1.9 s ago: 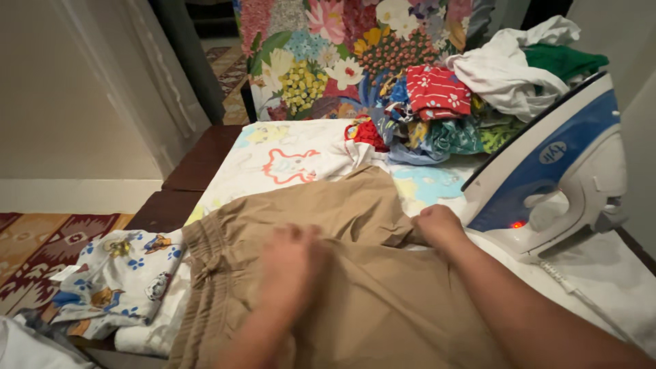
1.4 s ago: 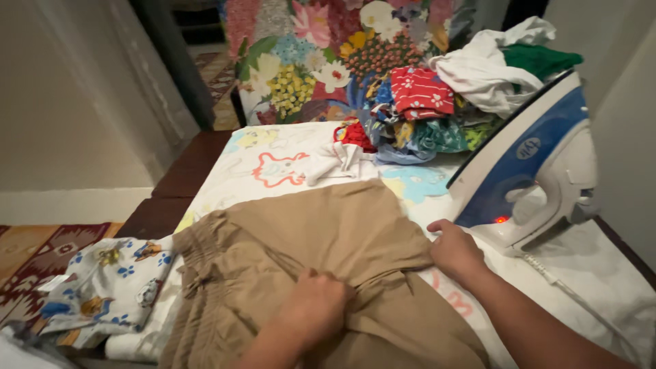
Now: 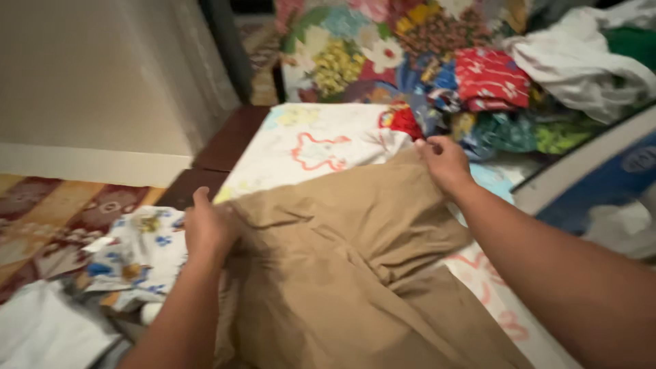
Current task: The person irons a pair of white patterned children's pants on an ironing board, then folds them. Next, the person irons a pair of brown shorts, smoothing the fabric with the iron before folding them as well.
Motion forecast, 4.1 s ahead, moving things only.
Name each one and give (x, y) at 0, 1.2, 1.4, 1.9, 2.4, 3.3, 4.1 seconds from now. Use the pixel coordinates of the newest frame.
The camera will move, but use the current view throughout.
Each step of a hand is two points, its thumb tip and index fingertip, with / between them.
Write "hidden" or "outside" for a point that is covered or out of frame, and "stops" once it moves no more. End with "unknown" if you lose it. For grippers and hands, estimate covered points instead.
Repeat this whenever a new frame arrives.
brown shorts: (343, 261) (345, 260) (363, 259) (380, 251) (356, 248) (356, 265) (339, 279)
blue and white steam iron: (605, 195) (605, 195) (605, 195) (605, 195) (605, 195) (605, 195) (462, 213)
left hand: (226, 203)/(209, 192) (372, 251)/(387, 238) (391, 179)/(385, 162) (407, 157)/(402, 150) (389, 275)/(414, 247) (262, 236)/(240, 215) (253, 229)/(223, 216)
right hand: (421, 146)/(427, 144) (474, 231)/(475, 244) (465, 228)/(466, 240) (479, 219)/(486, 230) (471, 251)/(462, 235) (606, 265)/(640, 259) (432, 178)/(461, 181)

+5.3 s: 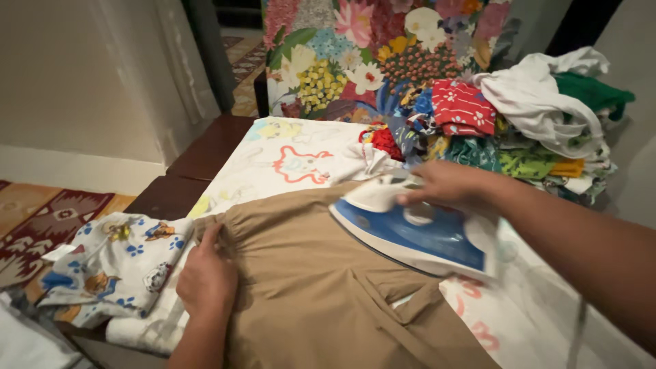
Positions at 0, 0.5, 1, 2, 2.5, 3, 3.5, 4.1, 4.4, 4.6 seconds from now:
brown shorts: (328, 287) (322, 285) (319, 286) (319, 278) (323, 274) (323, 274) (324, 272) (324, 269) (323, 274) (326, 277)
blue and white steam iron: (418, 225) (382, 213) (382, 213) (418, 216) (443, 227) (467, 232) (454, 219) (426, 207) (430, 223) (373, 212)
small white garment: (369, 161) (357, 156) (352, 131) (355, 153) stops
left hand: (221, 253)/(220, 226) (220, 254)/(219, 227) (218, 247)/(217, 227) (222, 252)/(220, 226) (220, 251)/(215, 225) (205, 236)/(180, 231) (214, 235)/(193, 220) (210, 232)/(211, 229) (213, 232)/(216, 227) (208, 231)/(209, 224)
right hand: (400, 205)/(404, 197) (365, 156)/(367, 157) (375, 127)/(372, 121) (398, 180)/(423, 183) (431, 190)/(453, 190) (446, 192)/(461, 194) (433, 182)/(453, 188) (412, 175)/(425, 168) (417, 203)/(416, 193) (360, 195)/(363, 185)

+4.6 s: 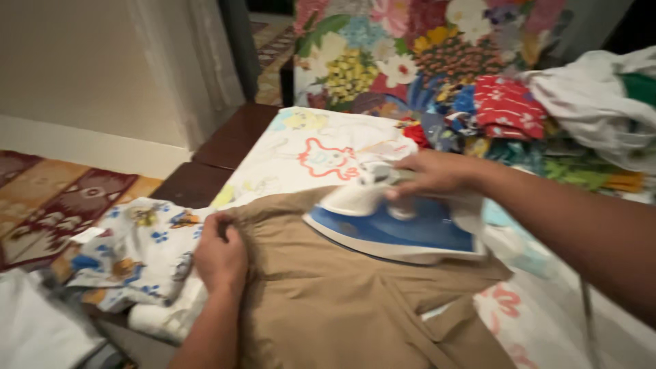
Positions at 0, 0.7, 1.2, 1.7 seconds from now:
blue and white steam iron: (400, 217) (379, 215) (436, 217) (489, 245)
right hand: (391, 200)/(393, 188) (364, 193)/(373, 174) (424, 184)/(438, 179) (473, 205)/(486, 207)

